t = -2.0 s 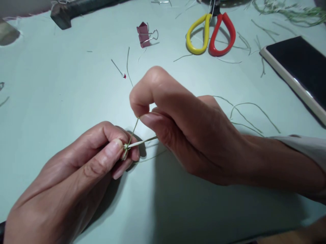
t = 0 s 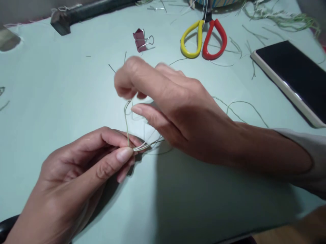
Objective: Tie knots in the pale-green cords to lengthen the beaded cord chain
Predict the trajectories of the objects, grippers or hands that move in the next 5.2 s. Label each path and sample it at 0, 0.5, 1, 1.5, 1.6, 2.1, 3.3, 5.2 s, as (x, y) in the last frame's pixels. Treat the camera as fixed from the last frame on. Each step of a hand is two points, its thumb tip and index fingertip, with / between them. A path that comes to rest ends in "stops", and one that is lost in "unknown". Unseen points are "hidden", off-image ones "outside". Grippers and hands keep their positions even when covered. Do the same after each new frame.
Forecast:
pale-green knotted cord chain with loose strands: (133, 149) (125, 139) (127, 142) (133, 147) (135, 150) (132, 143) (122, 150) (133, 144)
right hand: (142, 104)/(123, 106) (134, 154)/(139, 165) (129, 162)/(153, 178) (146, 172)/(171, 179) (151, 179)/(172, 191) (144, 148)/(160, 162) (143, 144)/(153, 161) (127, 124)/(124, 139)

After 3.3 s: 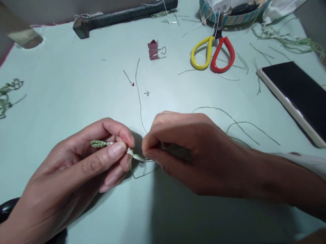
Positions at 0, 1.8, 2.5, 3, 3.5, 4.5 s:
pale-green knotted cord chain with loose strands: (128, 150) (138, 146) (136, 146) (134, 144) (134, 146) (138, 144)
left hand: (134, 144)/(134, 149) (144, 147)/(131, 158) (137, 144)/(130, 150) (141, 136)/(131, 155) (142, 139)/(128, 149) (141, 143)/(135, 153)
right hand: (148, 147)/(156, 165) (136, 127)/(130, 140) (130, 146)/(143, 158) (144, 140)/(147, 162) (146, 145)/(146, 164) (147, 139)/(150, 152)

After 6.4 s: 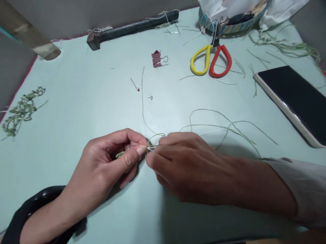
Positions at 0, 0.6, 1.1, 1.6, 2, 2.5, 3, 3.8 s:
pale-green knotted cord chain with loose strands: (148, 148) (149, 147) (149, 151) (148, 143) (142, 145) (141, 151) (142, 159) (142, 152)
left hand: (151, 144)/(149, 154) (150, 145)/(148, 154) (150, 148)/(144, 160) (149, 142)/(149, 148) (127, 147)/(134, 147) (114, 174)/(154, 150) (104, 194)/(141, 158) (123, 152)/(120, 151)
right hand: (160, 158)/(165, 177) (150, 136)/(161, 152) (164, 145)/(167, 155) (153, 146)/(152, 147) (159, 136)/(154, 152) (151, 133)/(177, 155) (147, 133)/(152, 150) (159, 140)/(156, 158)

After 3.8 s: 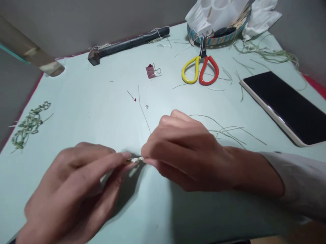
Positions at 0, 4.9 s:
pale-green knotted cord chain with loose strands: (138, 159) (138, 109)
left hand: (121, 160)/(118, 159) (134, 99)/(131, 93)

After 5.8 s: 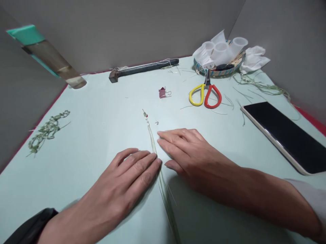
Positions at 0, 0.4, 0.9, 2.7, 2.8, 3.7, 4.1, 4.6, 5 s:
left hand: (139, 176)/(161, 162) (137, 159)/(155, 135) (137, 173)/(152, 141) (130, 158)/(152, 141) (129, 146)/(147, 137) (144, 126)/(143, 131) (146, 128)/(143, 125) (151, 127)/(147, 132) (150, 127)/(144, 134)
right hand: (170, 155)/(158, 147) (163, 153)/(151, 141) (166, 149)/(148, 143) (165, 137)/(160, 141) (162, 134)/(159, 137) (157, 123)/(152, 130) (156, 124)/(152, 133) (153, 123)/(151, 132) (153, 123)/(152, 132)

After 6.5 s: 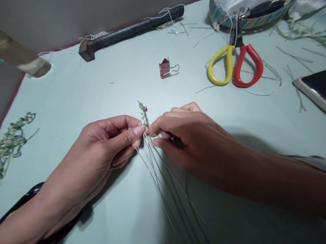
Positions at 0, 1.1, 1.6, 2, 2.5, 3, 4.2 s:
left hand: (151, 129)/(145, 142) (154, 130)/(143, 142) (155, 141)/(146, 144) (155, 142)/(144, 150) (153, 146)/(144, 152) (156, 138)/(144, 150) (156, 134)/(145, 149)
right hand: (158, 139)/(153, 145) (164, 134)/(161, 143) (160, 140)/(162, 135) (152, 145)/(155, 144) (161, 141)/(151, 132) (157, 144)/(148, 136) (153, 132)/(152, 128)

